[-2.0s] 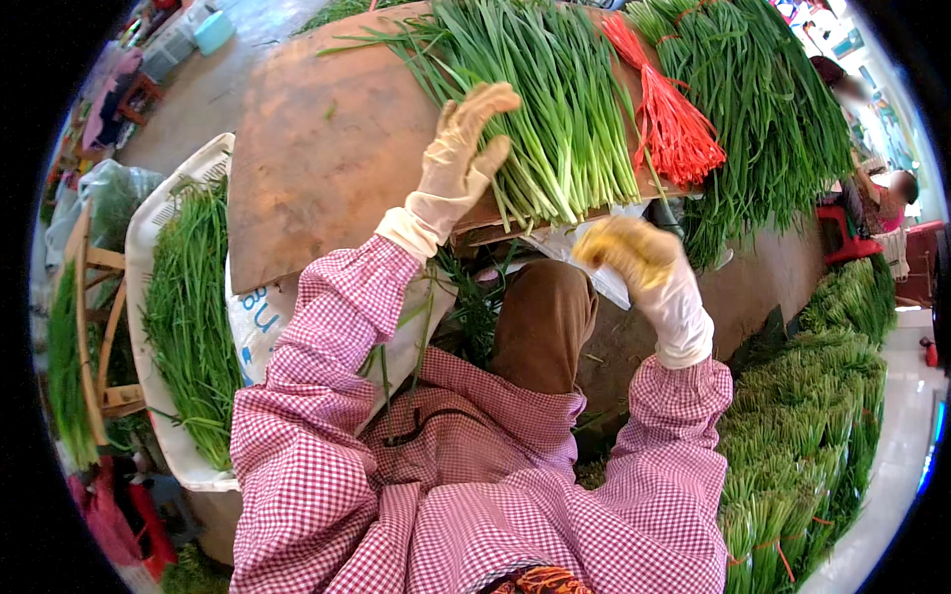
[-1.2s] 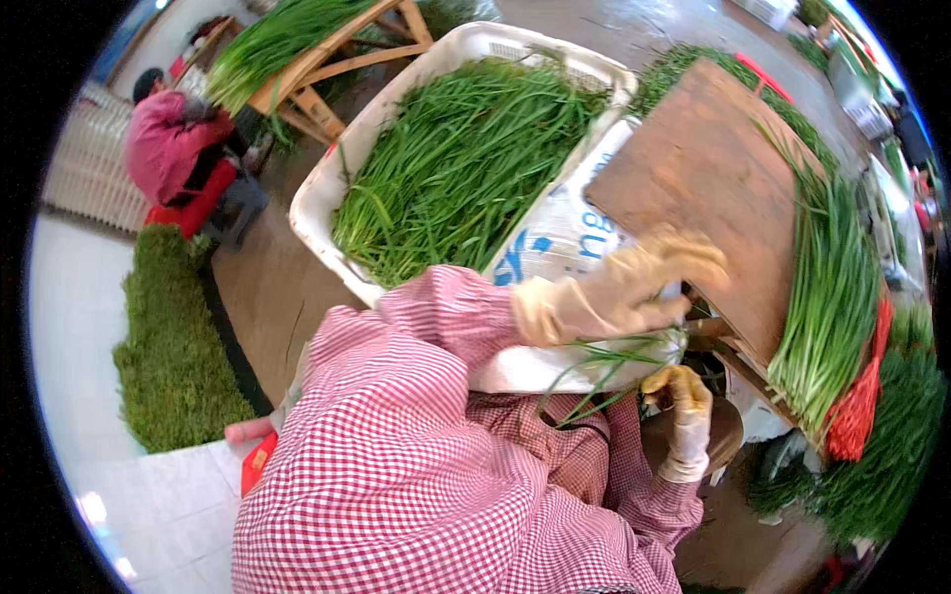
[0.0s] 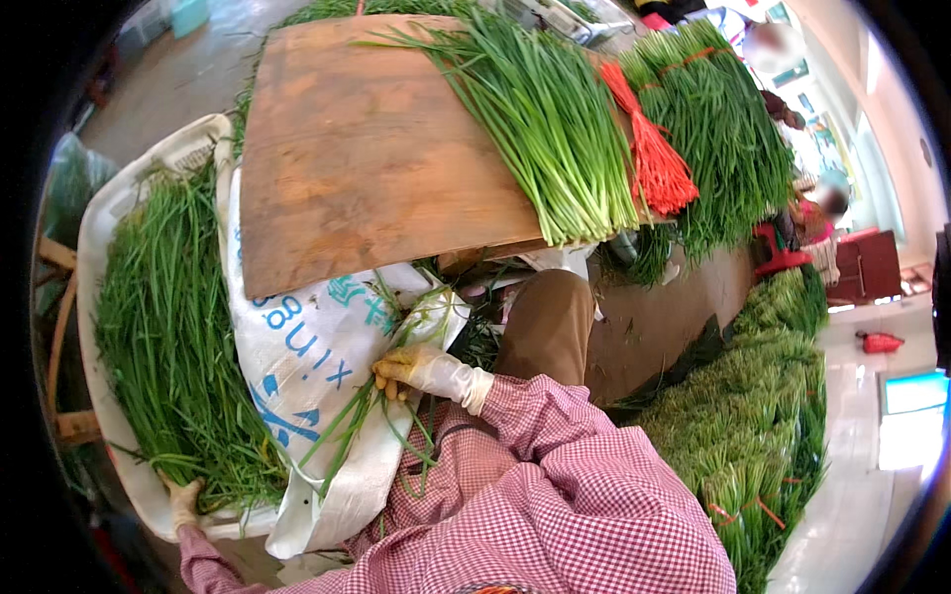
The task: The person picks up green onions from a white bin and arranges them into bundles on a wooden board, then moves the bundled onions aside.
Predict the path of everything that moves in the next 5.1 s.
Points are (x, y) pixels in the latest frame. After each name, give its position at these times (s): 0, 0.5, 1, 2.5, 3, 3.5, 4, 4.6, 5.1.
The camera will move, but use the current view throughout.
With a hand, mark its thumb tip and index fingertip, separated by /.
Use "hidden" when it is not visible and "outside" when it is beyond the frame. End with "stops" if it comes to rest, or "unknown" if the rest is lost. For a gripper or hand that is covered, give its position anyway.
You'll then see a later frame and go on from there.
bunch of green onions: (156, 401) (160, 396) (153, 401) (146, 346) (154, 337) (93, 437) (387, 278) (375, 247) (371, 163)
left hand: (198, 479)/(163, 470) (196, 475)/(162, 475) (190, 473)/(152, 465) (166, 442)/(139, 437) (140, 392)/(167, 368) (153, 512)/(146, 435) (417, 369)/(408, 332) (318, 269)/(340, 256) (430, 262)/(386, 177)
right hand: (376, 367)/(380, 386) (388, 361)/(389, 374) (396, 343)/(400, 360) (164, 353)/(161, 371) (178, 391)/(184, 395) (219, 518)/(155, 400) (434, 397)/(408, 382) (442, 250)/(415, 249) (420, 300)/(394, 225)

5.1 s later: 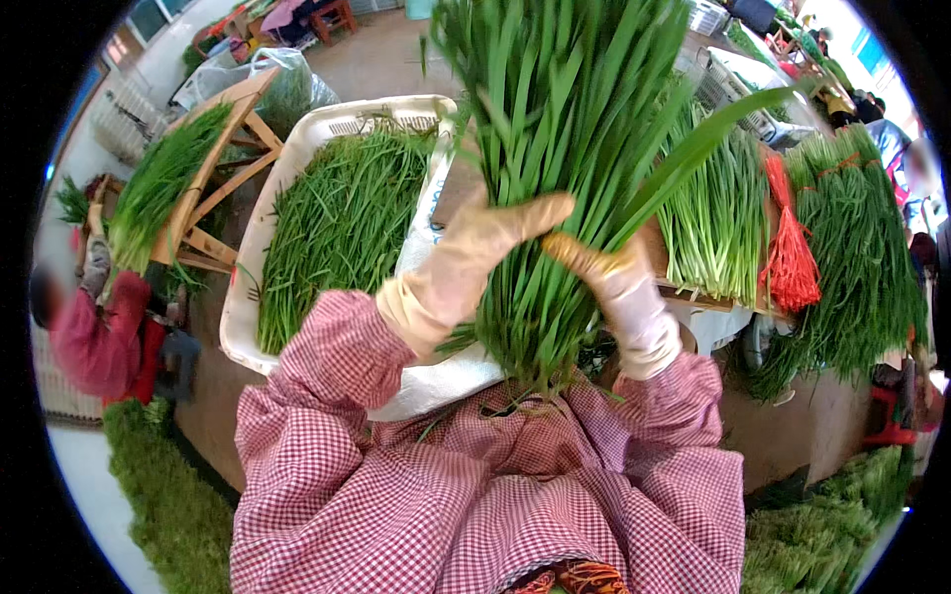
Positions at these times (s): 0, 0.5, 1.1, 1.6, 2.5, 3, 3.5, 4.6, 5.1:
bunch of green onions: (557, 163) (612, 73) (592, 37) (585, 43) (588, 98) (510, 95) (487, 66) (549, 127) (551, 13)
left hand: (564, 202)/(560, 164) (658, 65)/(656, 31) outside outside outside outside unknown
right hand: (555, 243)/(559, 204) (630, 93)/(623, 65) outside outside (572, 56)/(561, 39) (527, 200)/(558, 126) (580, 250)/(574, 153) (588, 368)/(575, 379) (539, 284)/(514, 287)

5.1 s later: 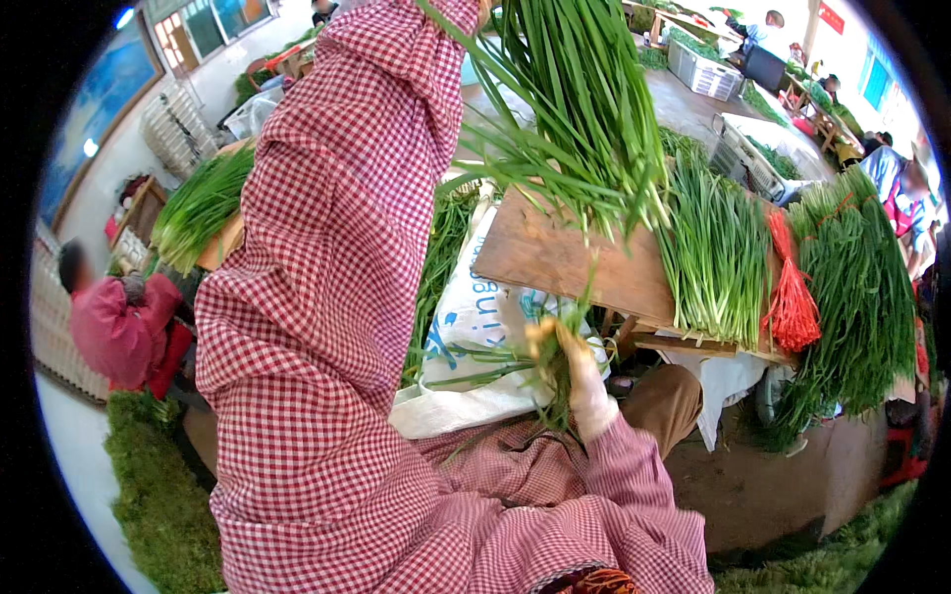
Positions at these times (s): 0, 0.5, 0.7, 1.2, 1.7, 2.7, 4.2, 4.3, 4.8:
bunch of green onions: (580, 97) (610, 142) (572, 135) (600, 108) (515, 113) (542, 153) (435, 99) (438, 72) (478, 111)
handful of loose green onion leaves: hidden (529, 241) (547, 273) (578, 250) (597, 336) (541, 340) (623, 351) (599, 360) hidden
right hand: (562, 328)/(541, 331) (579, 236)/(532, 218) (602, 270)/(546, 246) (614, 225)/(576, 212) (580, 341)/(573, 336) (612, 266)/(570, 234) (626, 363)/(619, 390) (595, 375)/(595, 385) (576, 267)/(545, 247)

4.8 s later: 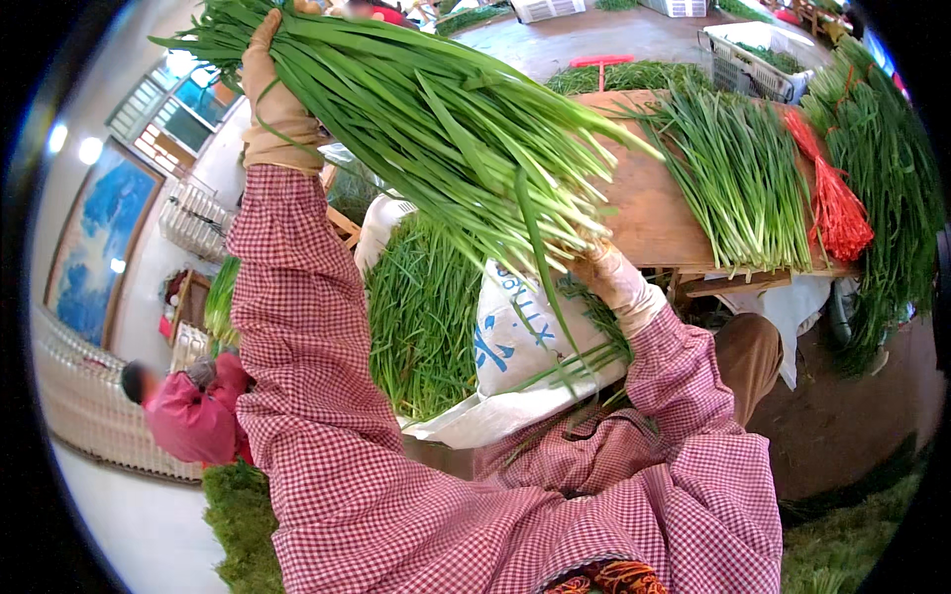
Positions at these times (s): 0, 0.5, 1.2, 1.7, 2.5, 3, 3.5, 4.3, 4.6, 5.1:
bunch of green onions: (431, 126) (459, 142) (428, 152) (408, 145) (430, 157) (414, 137) (435, 174) (469, 174) (458, 174) (458, 172)
left hand: (270, 21)/(298, 11) (315, 40)/(343, 27) (269, 78)/(291, 66) (268, 56)/(292, 41) (268, 59)/(292, 48) (261, 40)/(284, 28) (268, 67)/(272, 66) (302, 41)/(305, 34) (290, 54)/(311, 42) (300, 58)/(324, 48)
right hand: (582, 240)/(550, 229) (616, 194)/(572, 187) (636, 297)/(633, 340) (558, 254)/(536, 245) (610, 265)/(571, 283) (625, 280)/(618, 261) (608, 249)/(552, 218) (593, 231)/(560, 226) (654, 245)/(584, 227) (604, 222)/(580, 223)

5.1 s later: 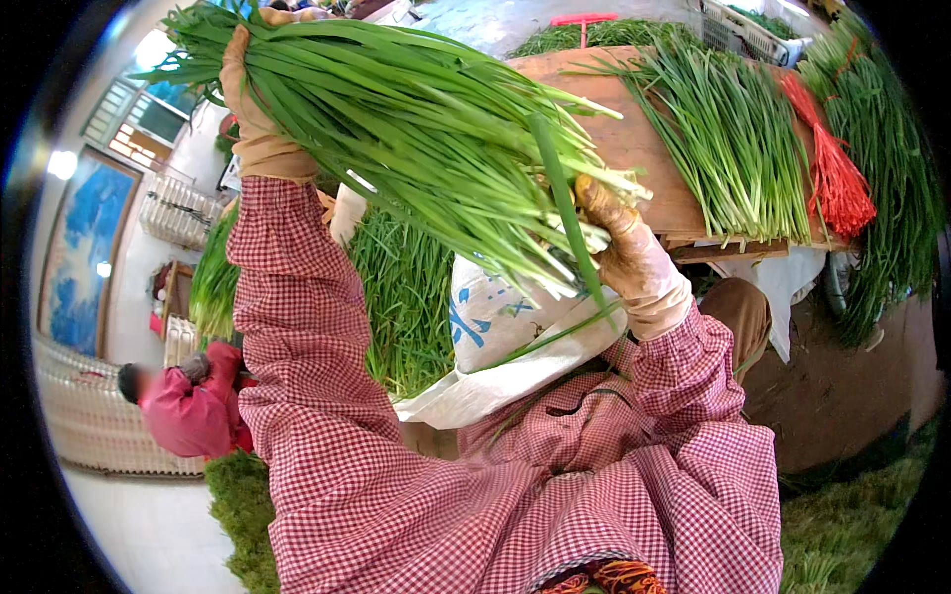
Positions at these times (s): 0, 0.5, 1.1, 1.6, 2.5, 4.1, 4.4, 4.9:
bunch of green onions: (423, 134) (396, 116) (388, 109) (374, 112) (364, 118) (396, 167) (409, 166) (407, 173)
left hand: (245, 34)/(268, 19) (229, 48)/(246, 35) (223, 27)/(250, 18) (193, 42)/(215, 26) (194, 58)/(214, 39) (232, 62)/(239, 55) (230, 64)/(239, 54) (227, 70)/(231, 60)
right hand: (586, 185)/(559, 186) (625, 312)/(627, 323) (496, 188)/(509, 192) (613, 308)/(615, 303) (602, 300)/(608, 303) (561, 201)/(540, 184) (539, 193)/(524, 169) (549, 214)/(528, 189)

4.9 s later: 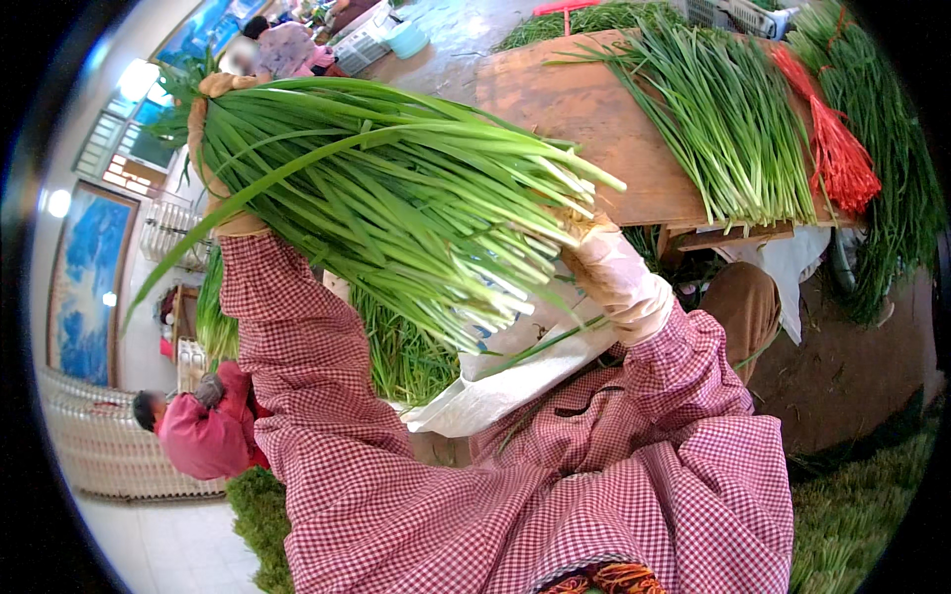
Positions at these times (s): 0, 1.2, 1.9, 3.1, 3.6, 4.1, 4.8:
bunch of green onions: (394, 186) (369, 201) (373, 199) (377, 207) (376, 206) (374, 210) (373, 172)
left hand: (200, 103)/(203, 94) (210, 120)/(213, 114) (203, 98)/(202, 97) (201, 108)/(206, 99) (207, 108)/(212, 101) (205, 119)/(215, 107) (202, 86)/(204, 79)
right hand: (540, 217)/(517, 192) (590, 292)/(581, 293) (535, 204)/(521, 183) (551, 186)/(532, 164) (542, 213)/(530, 180) (601, 225)/(600, 240) (541, 296)/(531, 329)

